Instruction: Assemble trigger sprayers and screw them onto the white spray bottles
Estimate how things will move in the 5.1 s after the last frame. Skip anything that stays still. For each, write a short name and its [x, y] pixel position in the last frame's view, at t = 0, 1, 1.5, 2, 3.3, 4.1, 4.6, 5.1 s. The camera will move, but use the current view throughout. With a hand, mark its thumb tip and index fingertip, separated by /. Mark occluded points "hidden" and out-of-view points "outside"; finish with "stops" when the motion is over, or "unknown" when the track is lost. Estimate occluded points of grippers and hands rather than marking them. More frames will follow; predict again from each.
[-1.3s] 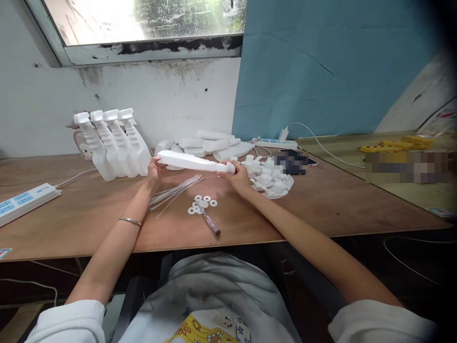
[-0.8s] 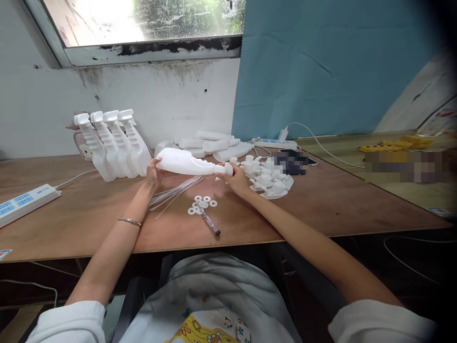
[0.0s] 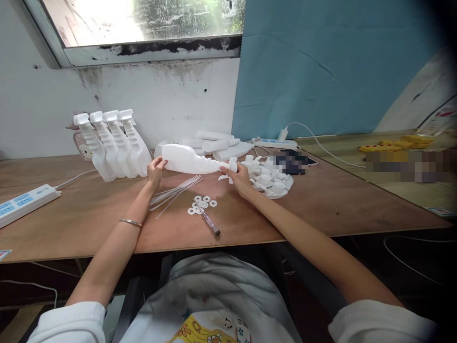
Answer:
white spray bottle with trigger: [191, 160] [190, 164] [189, 161] [188, 158] [183, 157] [178, 161] [144, 166] [116, 169]
left hand: [167, 161]/[166, 160] [164, 160]/[164, 157] [162, 162]/[159, 153] [166, 160]/[162, 143] [156, 144]/[153, 139] [211, 167]/[230, 159] unknown
right hand: [222, 167]/[223, 165] [221, 167]/[221, 167] [221, 166]/[221, 167] [225, 162]/[223, 167] [226, 166]/[221, 160] [223, 173]/[218, 170] [222, 172]/[219, 165] [220, 175]/[214, 171]

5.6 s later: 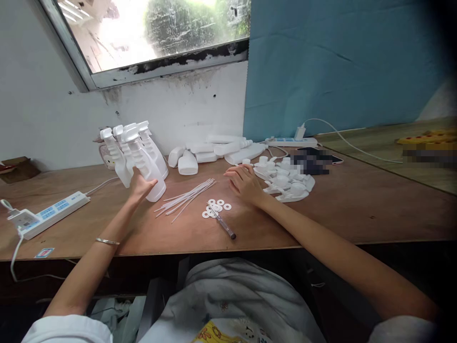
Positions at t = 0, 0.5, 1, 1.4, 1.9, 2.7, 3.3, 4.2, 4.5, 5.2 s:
white spray bottle with trigger: [144, 169] [145, 167] [151, 165] [162, 160] [163, 158] [104, 177] [110, 176] stops
white plastic bottle body: [175, 156] [175, 156] [175, 156] [175, 156] [175, 156] [175, 156] [175, 156] [176, 154] [172, 149] [201, 169]
left hand: [157, 179]/[143, 169] [152, 184]/[139, 178] [160, 188]/[150, 185] [170, 182]/[160, 180] [174, 177]/[165, 179] [119, 199]/[108, 208] [132, 214]/[120, 216] [183, 156]/[175, 151] [180, 146]/[173, 139] [183, 179]/[177, 170]
right hand: [232, 179]/[225, 176] [232, 180]/[226, 176] [231, 181]/[225, 178] [231, 180]/[225, 178] [232, 180]/[225, 179] [230, 182]/[224, 180] [230, 184]/[226, 181] [228, 188]/[225, 186] [228, 188]/[225, 183] [228, 177]/[235, 157]

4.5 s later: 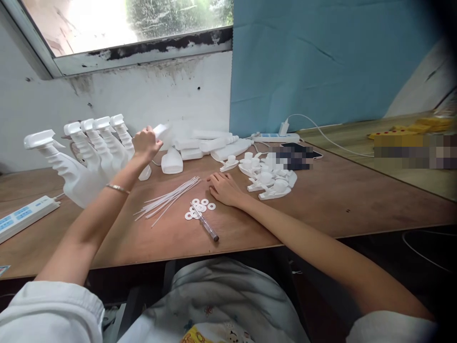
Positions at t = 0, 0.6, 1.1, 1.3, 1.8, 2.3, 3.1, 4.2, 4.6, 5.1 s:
white plastic bottle body: [151, 147] [181, 168] [188, 166] [197, 166] [197, 169] stops
white trigger sprayer head: [229, 164] [229, 164] [229, 164] [229, 164] [229, 164] [230, 161] [224, 164] [186, 195] stops
white ring washer: hidden hidden hidden [189, 216] [189, 216] [187, 214] [185, 210] [184, 185] stops
left hand: [160, 143]/[152, 136] [164, 179]/[156, 170] [166, 176]/[164, 162] [178, 184]/[175, 176] [187, 198]/[189, 188] [194, 221]/[200, 201] [186, 214]/[184, 208] [186, 186]/[180, 189] [187, 186]/[185, 183] [189, 187]/[184, 182]
right hand: [212, 187]/[209, 182] [210, 176]/[218, 155] [213, 176]/[218, 168] [217, 176]/[223, 169] [218, 178]/[223, 170] [224, 173]/[222, 166] [220, 169]/[217, 164] [196, 214]/[192, 208] [197, 213]/[194, 208] [195, 199]/[192, 190]

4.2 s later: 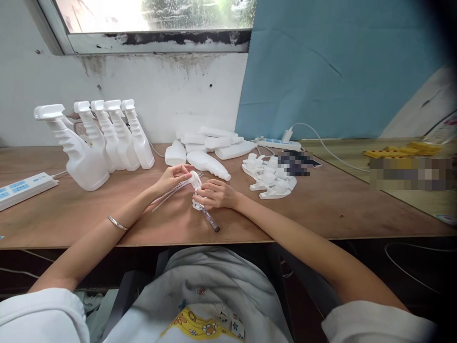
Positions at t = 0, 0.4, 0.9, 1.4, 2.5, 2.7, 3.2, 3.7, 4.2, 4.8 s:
white ring washer: [190, 175] [191, 175] [190, 174] [199, 173] hidden hidden hidden hidden hidden hidden
left hand: [193, 175]/[186, 178] [194, 175]/[191, 173] [196, 176]/[190, 172] [199, 183]/[198, 171] [199, 192]/[198, 187] [198, 193]/[197, 188] [198, 194]/[197, 187] [198, 190]/[196, 182] [199, 186]/[198, 179] [197, 187]/[198, 178]
right hand: [199, 203]/[196, 198] [201, 203]/[198, 198] [200, 189]/[198, 180] [204, 183]/[203, 175] [202, 192]/[199, 185] [202, 192]/[199, 185] [202, 192]/[199, 186] [203, 189]/[199, 184] [203, 187]/[201, 176] [201, 187]/[200, 176]

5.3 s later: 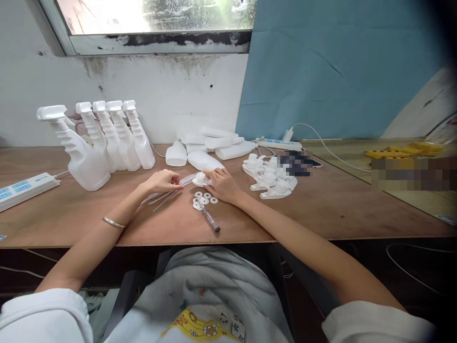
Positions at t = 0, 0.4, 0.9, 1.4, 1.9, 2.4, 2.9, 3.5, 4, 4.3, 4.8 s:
thin white dip tube: hidden [171, 188] [172, 157] [169, 154] [176, 152] [167, 149] [168, 151] [203, 145] [193, 146] [184, 148] [195, 149]
left hand: [184, 188]/[175, 187] [181, 186]/[178, 187] [180, 163]/[177, 165] [181, 164]/[178, 164] [192, 180]/[191, 180] [192, 173]/[189, 176] [197, 175]/[193, 178] [204, 177]/[198, 178] [204, 177]/[196, 179] [203, 176]/[196, 177] [205, 180]/[198, 182]
right hand: [204, 185]/[203, 174] [204, 186]/[203, 175] [204, 187]/[203, 176] [204, 187]/[203, 176] [204, 187]/[203, 176] [201, 193]/[199, 179] [200, 193]/[198, 181] [198, 193]/[199, 183] stops

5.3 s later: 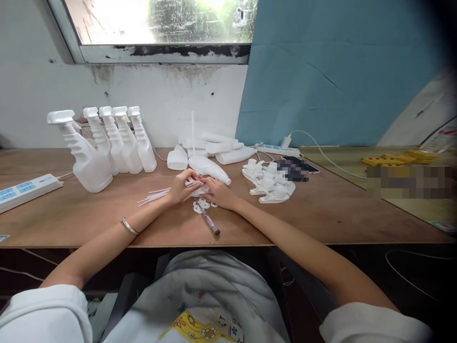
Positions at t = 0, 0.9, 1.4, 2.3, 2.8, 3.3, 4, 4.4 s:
white plastic bottle body: [208, 168] [206, 167] [216, 141] [307, 154] [291, 150] [233, 158] [234, 163] [231, 160]
white trigger sprayer head: [199, 189] [201, 190] [198, 184] [170, 169] [174, 172] [182, 180] [184, 181] [185, 184]
thin white dip tube: [193, 144] [193, 144] [200, 162] [208, 155] [209, 162] hidden hidden hidden
left hand: [204, 184]/[200, 181] [203, 192]/[200, 187] [201, 183]/[194, 176] [180, 162]/[176, 163] [184, 166]/[182, 169] [187, 165]/[191, 172] [193, 176]/[195, 172] [191, 170]/[197, 177]
right hand: [199, 196]/[199, 185] [220, 181]/[221, 172] [228, 166]/[227, 161] [259, 146]/[263, 149] [251, 148]/[255, 151] [200, 173]/[198, 172] [203, 174]/[200, 173] [204, 174]/[200, 174]

